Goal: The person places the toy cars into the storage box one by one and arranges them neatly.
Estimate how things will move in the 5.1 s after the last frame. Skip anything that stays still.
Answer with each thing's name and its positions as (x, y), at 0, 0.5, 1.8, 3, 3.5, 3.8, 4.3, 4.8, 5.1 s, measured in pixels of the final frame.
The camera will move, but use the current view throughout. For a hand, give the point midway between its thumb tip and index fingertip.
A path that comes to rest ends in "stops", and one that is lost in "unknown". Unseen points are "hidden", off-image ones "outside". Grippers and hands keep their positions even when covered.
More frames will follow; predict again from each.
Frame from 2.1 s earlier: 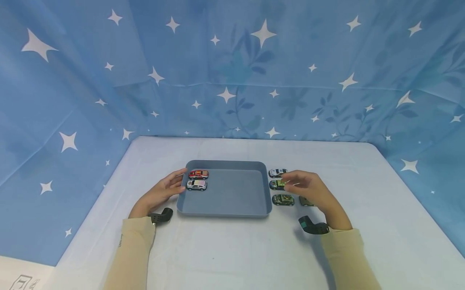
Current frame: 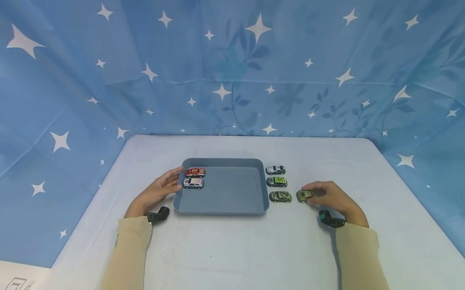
short olive camouflage toy car: (306, 196) (305, 192) (290, 189) (265, 187) (257, 188) (254, 189) (245, 189) (231, 193) (224, 194)
right hand: (308, 198) (307, 195) (292, 191) (269, 188) (261, 190) (257, 190) (249, 190) (234, 195) (227, 196)

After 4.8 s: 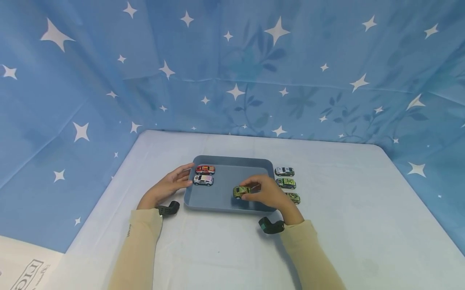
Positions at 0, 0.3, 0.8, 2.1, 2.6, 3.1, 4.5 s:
short olive camouflage toy car: (243, 192) (236, 192) (230, 191) (211, 191) (206, 191) (201, 191) (200, 192)
right hand: (244, 193) (238, 194) (231, 192) (212, 191) (206, 191) (202, 192) (226, 191)

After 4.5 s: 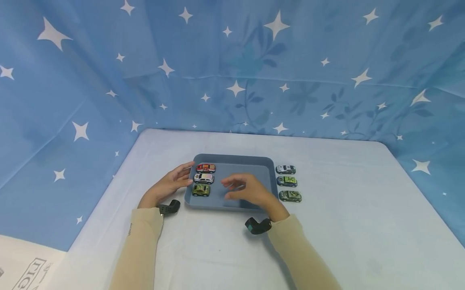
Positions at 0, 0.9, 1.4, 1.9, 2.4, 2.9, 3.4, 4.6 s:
right hand: (227, 190) (250, 187) (263, 185) (276, 181) (287, 174) (292, 171) (295, 166) (291, 170)

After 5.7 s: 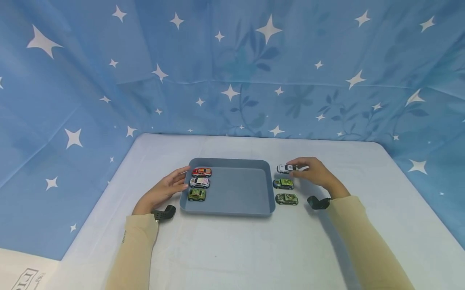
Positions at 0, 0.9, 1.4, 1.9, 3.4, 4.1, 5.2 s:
white and dark green toy car: (287, 168) (280, 167) (272, 168) (263, 169) (243, 170) (237, 170) (229, 171)
right hand: (292, 170) (286, 169) (278, 170) (269, 171) (248, 172) (242, 172) (234, 172)

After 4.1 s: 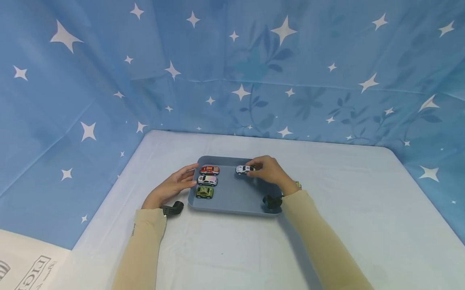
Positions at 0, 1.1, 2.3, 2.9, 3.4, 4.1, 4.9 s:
white and dark green toy car: (246, 169) (237, 170) stops
right hand: (250, 172) (242, 171) (244, 168) (252, 171) (261, 173) (283, 172) (295, 182)

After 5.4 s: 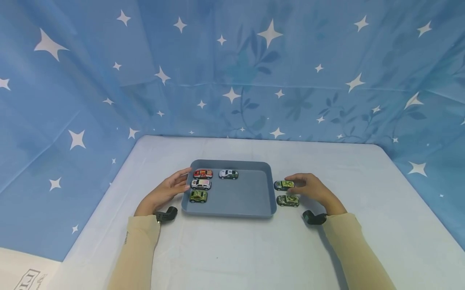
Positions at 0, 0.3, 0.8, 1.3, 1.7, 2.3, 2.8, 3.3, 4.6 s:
lime green and gray toy car: (284, 185) (284, 185) (286, 186) (289, 185) (287, 182) (282, 182) (276, 182) (269, 183) (245, 184)
right hand: (290, 187) (290, 187) (292, 188) (296, 186) (293, 184) (289, 183) (283, 184) (275, 184) (252, 186)

